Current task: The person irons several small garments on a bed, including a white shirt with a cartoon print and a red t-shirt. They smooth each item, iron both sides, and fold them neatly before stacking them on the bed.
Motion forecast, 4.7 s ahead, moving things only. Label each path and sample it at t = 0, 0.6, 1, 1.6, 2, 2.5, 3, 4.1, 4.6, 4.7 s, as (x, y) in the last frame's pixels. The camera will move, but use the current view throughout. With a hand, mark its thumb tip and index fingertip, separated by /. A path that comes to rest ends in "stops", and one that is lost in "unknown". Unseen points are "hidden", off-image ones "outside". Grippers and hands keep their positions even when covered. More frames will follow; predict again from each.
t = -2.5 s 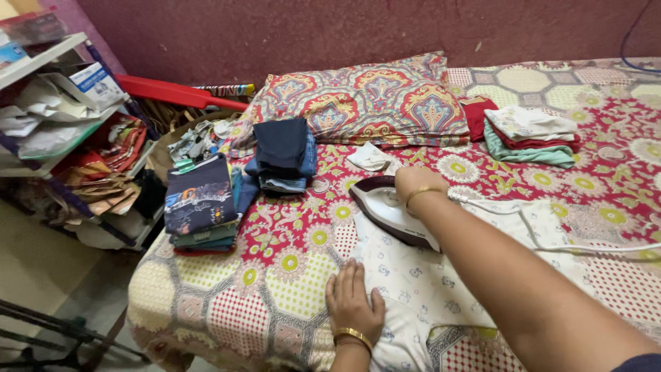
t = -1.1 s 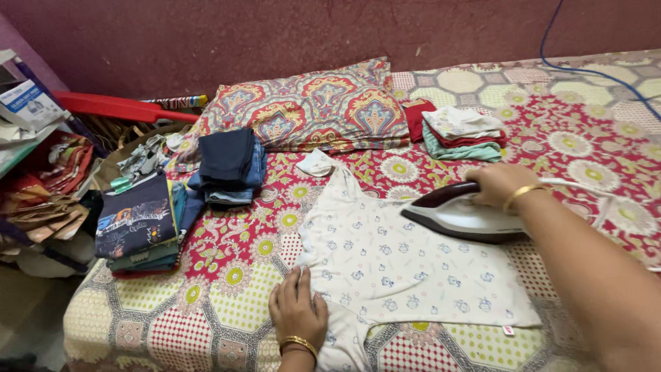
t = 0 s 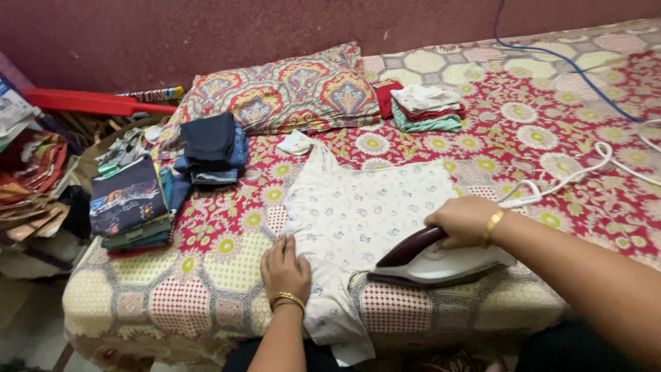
white and maroon iron: (442, 258) (456, 179) (396, 196) (343, 203) (404, 256) (535, 213) (548, 207) stops
white cartoon-print long-sleeve shirt: (356, 222) (356, 222) (356, 222) (356, 222) (356, 222) (356, 222) (369, 221) (378, 225) (373, 221) (373, 220)
left hand: (302, 256)/(290, 236) (300, 258)/(288, 237) (303, 259)/(289, 238) (303, 260)/(287, 240) (301, 256)/(286, 237) (298, 259)/(286, 239) (301, 271)/(284, 253) (301, 240)/(297, 235) (297, 265)/(271, 253) (297, 266)/(278, 260)
right hand: (437, 248)/(438, 233) (458, 159)/(461, 149) (392, 181)/(385, 166) (333, 190)/(338, 180) (401, 234)/(402, 227) (565, 179)/(563, 179) (437, 270)/(439, 241) (476, 228)/(472, 221) (461, 230)/(460, 213) (461, 230)/(458, 218)

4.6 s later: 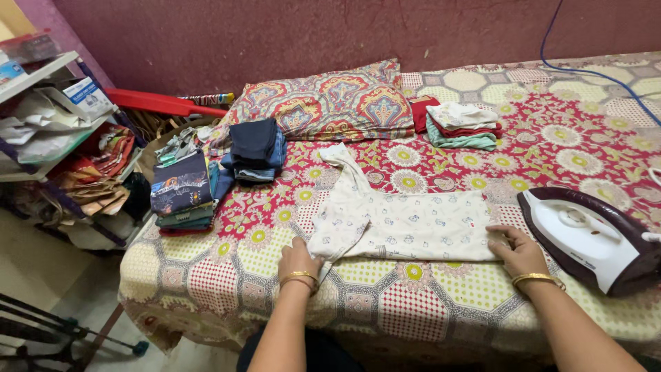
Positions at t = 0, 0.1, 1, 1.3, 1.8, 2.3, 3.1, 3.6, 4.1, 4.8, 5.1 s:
white cartoon-print long-sleeve shirt: (398, 224) (397, 223) (399, 223) (400, 229) (405, 253) (404, 253) (417, 242) (396, 256) (400, 254) (413, 253) (408, 248)
left hand: (323, 260)/(300, 247) (323, 261)/(305, 253) (326, 246)/(314, 244) (323, 249)/(312, 249) (339, 266)/(337, 252) (351, 279)/(327, 251) (337, 262)/(307, 238) (346, 281)/(308, 240) (326, 286)/(331, 278) (391, 270)/(387, 242) (364, 257)/(344, 233)
right hand: (489, 246)/(489, 229) (488, 246)/(487, 234) (487, 247)/(490, 237) (494, 252)/(494, 243) (476, 273)/(481, 258) (479, 294)/(497, 262) (348, 202)/(353, 196) (401, 204)/(400, 200) (462, 250)/(463, 231) (422, 257)/(429, 235) (442, 253)/(461, 229)

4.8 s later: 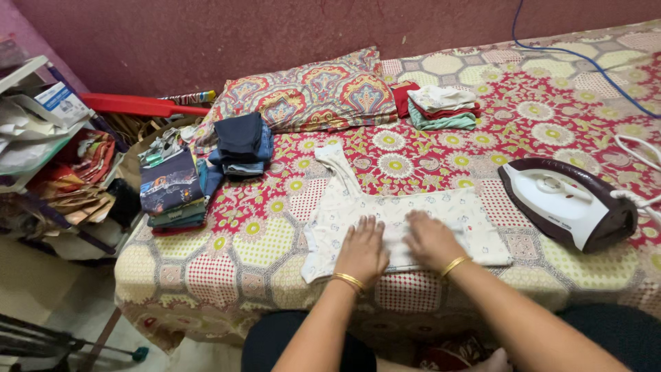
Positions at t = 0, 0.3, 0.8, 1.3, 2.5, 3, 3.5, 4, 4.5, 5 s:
white cartoon-print long-sleeve shirt: (401, 229) (395, 229) (394, 236) (390, 235) (393, 248) (391, 245) (404, 246) (398, 256) (394, 246) (400, 244)
left hand: (381, 250)/(375, 225) (354, 242)/(333, 220) (326, 212)/(307, 206) (321, 205)/(313, 204) (335, 204)/(318, 191) (331, 188)/(337, 190) (373, 281)/(384, 264) (329, 260)/(316, 249) (314, 227)/(312, 220) (339, 223)/(336, 229)
right hand: (410, 235)/(414, 215) (427, 231)/(444, 206) (456, 197)/(450, 185) (465, 194)/(464, 189) (406, 256)/(403, 232) (406, 249)/(403, 226) (395, 252)/(380, 233) (419, 264)/(412, 251) (440, 244)/(433, 230) (442, 233)/(442, 215)

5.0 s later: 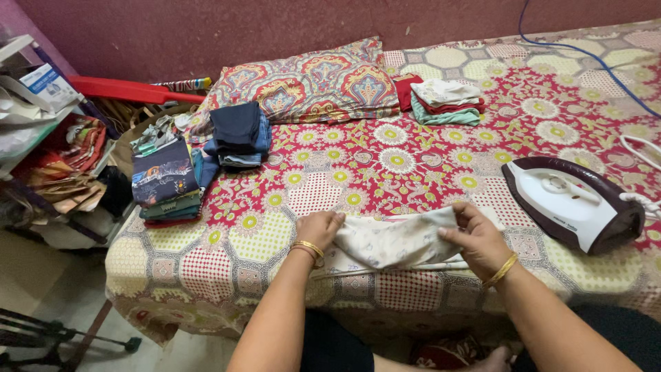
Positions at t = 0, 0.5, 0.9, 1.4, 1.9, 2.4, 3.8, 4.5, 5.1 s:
white cartoon-print long-sleeve shirt: (401, 241) (399, 243) (397, 241) (398, 241) (404, 244) (395, 238) (332, 244) (346, 244) (451, 143)
left hand: (339, 218)/(335, 223) (334, 221)/(328, 220) (351, 216)/(348, 201) (337, 224)/(323, 204) (326, 225)/(311, 210) (301, 231)/(321, 224) (383, 228)/(374, 210) (319, 225)/(305, 213) (327, 218)/(352, 220)
right hand: (445, 231)/(446, 212) (458, 232)/(453, 218) (424, 229)/(425, 207) (435, 230)/(451, 207) (456, 233)/(496, 208) (450, 218)/(464, 201) (376, 248)/(372, 233) (371, 243)/(365, 232) (413, 159)/(401, 156)

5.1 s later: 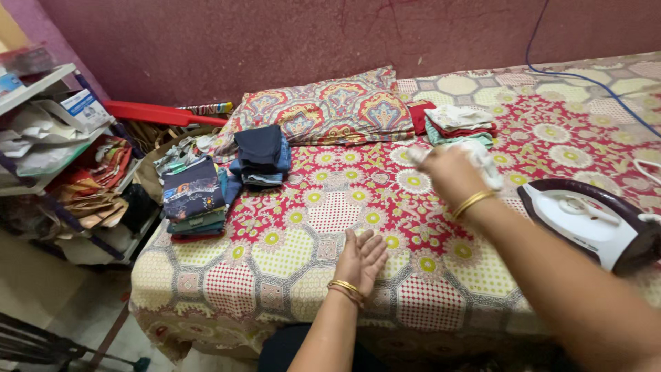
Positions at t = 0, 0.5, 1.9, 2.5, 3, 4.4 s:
white cartoon-print long-sleeve shirt: (470, 162) (428, 232) (304, 205) (186, 182) (191, 181) (191, 181)
left hand: (349, 233)/(371, 235) (380, 245)/(386, 253) (285, 204)/(292, 195) (178, 201)/(179, 194) (307, 223)/(299, 215) (398, 217)/(386, 198)
right hand: (433, 177)/(421, 174) (386, 251)/(383, 242) (362, 240)/(368, 220) (358, 247)/(362, 226) (368, 242)/(372, 222) (432, 149)/(438, 142)

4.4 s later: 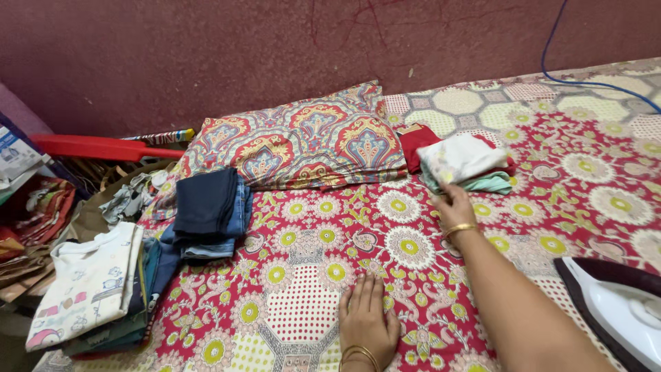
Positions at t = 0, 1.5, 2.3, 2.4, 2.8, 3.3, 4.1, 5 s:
white top with yellow neck trim: (462, 158) outside outside outside outside outside (420, 341) outside
left hand: (391, 312)/(375, 279) (358, 367)/(357, 354) outside/(324, 357) outside/(344, 367) outside (333, 295)/(328, 294) (328, 352)/(328, 344) outside/(364, 335)
right hand: (432, 198)/(439, 187) outside/(525, 320) (538, 366)/(550, 335) outside/(529, 347) (481, 362)/(477, 334) (480, 303)/(472, 290) (524, 354)/(517, 340) outside/(442, 323)

